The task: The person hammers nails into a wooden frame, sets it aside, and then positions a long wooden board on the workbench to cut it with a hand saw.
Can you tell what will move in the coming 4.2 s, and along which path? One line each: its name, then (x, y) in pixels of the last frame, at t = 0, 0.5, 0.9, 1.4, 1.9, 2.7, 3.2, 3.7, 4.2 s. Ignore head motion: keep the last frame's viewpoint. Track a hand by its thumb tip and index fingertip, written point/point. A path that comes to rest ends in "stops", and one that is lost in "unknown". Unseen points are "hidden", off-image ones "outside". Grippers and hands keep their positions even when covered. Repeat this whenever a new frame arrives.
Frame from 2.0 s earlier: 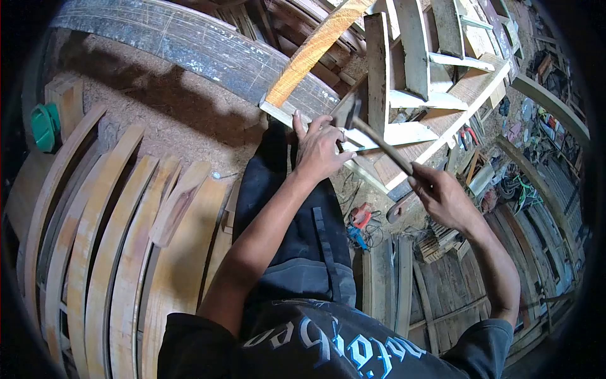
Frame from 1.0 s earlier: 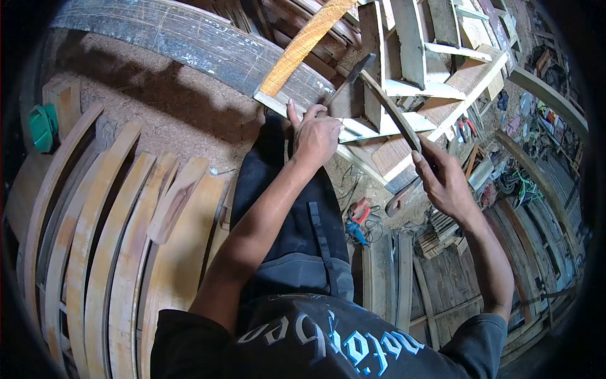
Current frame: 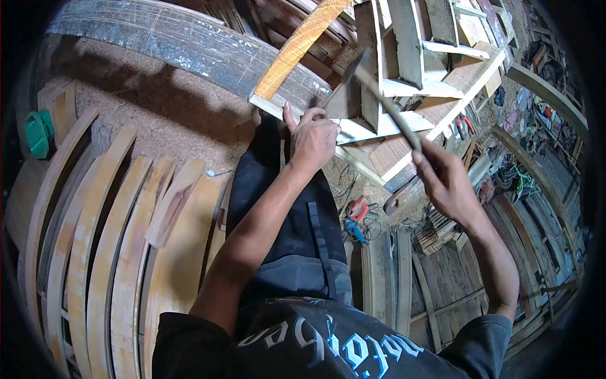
wooden-handled hammer: (389, 108) (395, 103) (379, 136) (380, 136) (382, 131) (389, 120) (389, 121) (371, 149) (388, 131)
left hand: (336, 130)/(336, 129) (335, 130)/(336, 130) (336, 131)/(335, 129) (335, 131)/(336, 130) (336, 131)/(335, 131) (336, 132)/(336, 131) (320, 75)/(299, 45) (311, 48)/(283, 19) (309, 49)/(285, 22)
right hand: (417, 158)/(411, 147) (417, 157)/(413, 144) (407, 173)/(405, 166) (406, 169)/(402, 156) (408, 171)/(405, 159) (414, 164)/(409, 153) (408, 165)/(403, 158) (394, 184)/(393, 175) (415, 170)/(410, 160)

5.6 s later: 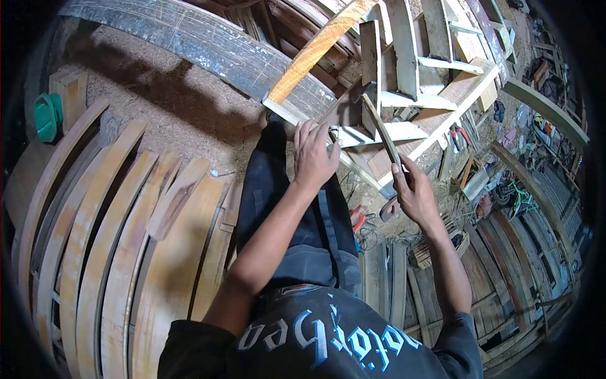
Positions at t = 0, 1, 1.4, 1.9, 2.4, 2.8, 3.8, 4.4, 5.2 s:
wooden-handled hammer: (383, 131) (377, 146) (387, 123) (388, 127) (385, 136) (380, 152) (383, 126) (378, 142) (380, 135)
left hand: (338, 141)/(330, 123) (347, 145)/(338, 136) (348, 146)/(339, 137) (347, 145)/(339, 136) (352, 146)/(342, 133) (353, 147)/(341, 137) (352, 148)/(340, 138) (352, 149)/(341, 138) (334, 151)/(314, 85)
right hand: (394, 167)/(396, 159) (402, 169)/(399, 157) (409, 159)/(404, 152) (409, 163)/(407, 159) (405, 170)/(404, 160) (404, 175)/(402, 160) (404, 163)/(400, 154) (399, 177)/(398, 167) (397, 171)/(394, 164)

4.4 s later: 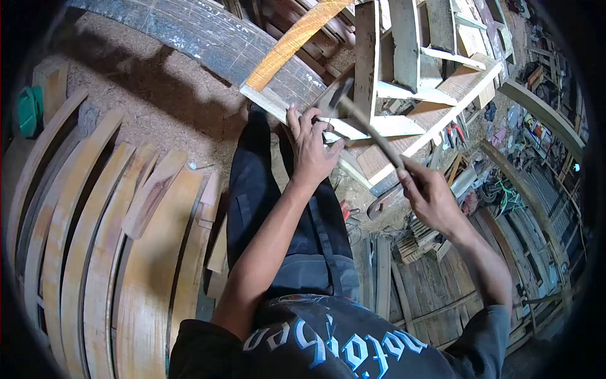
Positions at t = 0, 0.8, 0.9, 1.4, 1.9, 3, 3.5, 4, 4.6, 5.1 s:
wooden-handled hammer: (374, 135) (376, 128) (371, 137) (370, 136) (372, 138) (360, 151) (372, 139) (374, 141) (378, 136) (369, 141)
left hand: (342, 142)/(330, 130) (322, 144)/(301, 67) (321, 143)/(302, 69) stops
right hand: (398, 176)/(396, 165) (396, 170)/(391, 161) (392, 175)/(388, 167) (398, 173)/(393, 167) (394, 174)/(388, 163) (389, 186)/(382, 170) (397, 173)/(390, 165) (403, 157)/(396, 156) (398, 177)/(393, 170) (392, 179)/(390, 173)

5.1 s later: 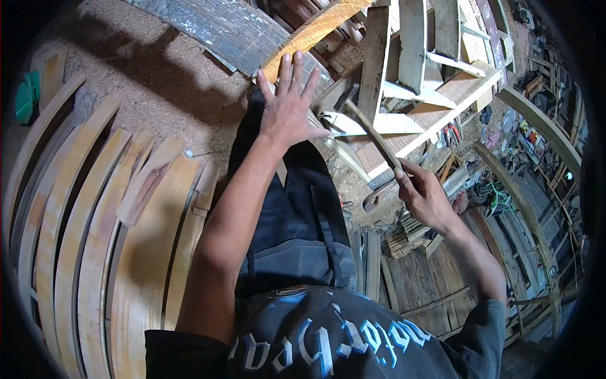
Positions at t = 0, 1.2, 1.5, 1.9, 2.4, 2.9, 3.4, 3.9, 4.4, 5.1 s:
wooden-handled hammer: (375, 135) (377, 131) (382, 134) (398, 125) (383, 129) (401, 105) (373, 140) (385, 111) (373, 144) (417, 85)
right hand: (395, 172)/(392, 166) (392, 175)/(390, 166) (399, 174)/(394, 155) (411, 159)/(402, 154) (403, 162)/(396, 156) (414, 153)/(406, 144) (398, 174)/(396, 162) (406, 154)/(401, 147) (397, 175)/(391, 167) (425, 131)/(420, 124)

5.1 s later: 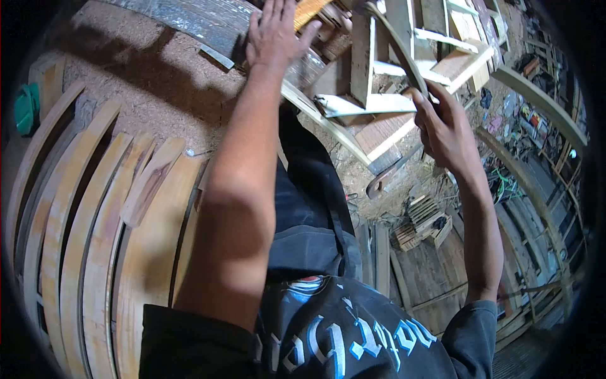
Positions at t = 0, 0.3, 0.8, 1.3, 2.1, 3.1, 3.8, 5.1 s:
wooden-handled hammer: (401, 49) (412, 88) (405, 118) (391, 108) (381, 86) (365, 116) (379, 92) (390, 78)
right hand: (415, 92)/(410, 90) (411, 118)/(400, 105) (410, 149)/(403, 138) (405, 148)/(398, 137) (408, 126)/(401, 115) (400, 139)/(395, 123) (405, 129)/(398, 121) (416, 117)/(409, 103)

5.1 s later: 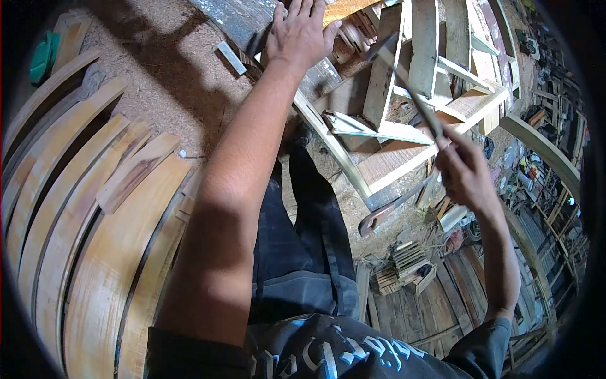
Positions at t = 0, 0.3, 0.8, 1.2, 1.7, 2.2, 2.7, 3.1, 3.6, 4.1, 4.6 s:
wooden-handled hammer: (415, 95) (387, 134) (421, 81) (426, 75) (374, 135) (402, 93) (368, 144) (372, 142) (408, 96) (381, 129) (398, 91)
right hand: (439, 140)/(430, 127) (420, 168)/(412, 151) (443, 133)/(435, 119) (424, 159)/(418, 136) (417, 177)/(397, 143) (437, 162)/(427, 121) (406, 195)/(394, 160) (421, 191)/(400, 155) (433, 172)/(427, 129) (411, 186)/(403, 152) (423, 161)/(419, 119)

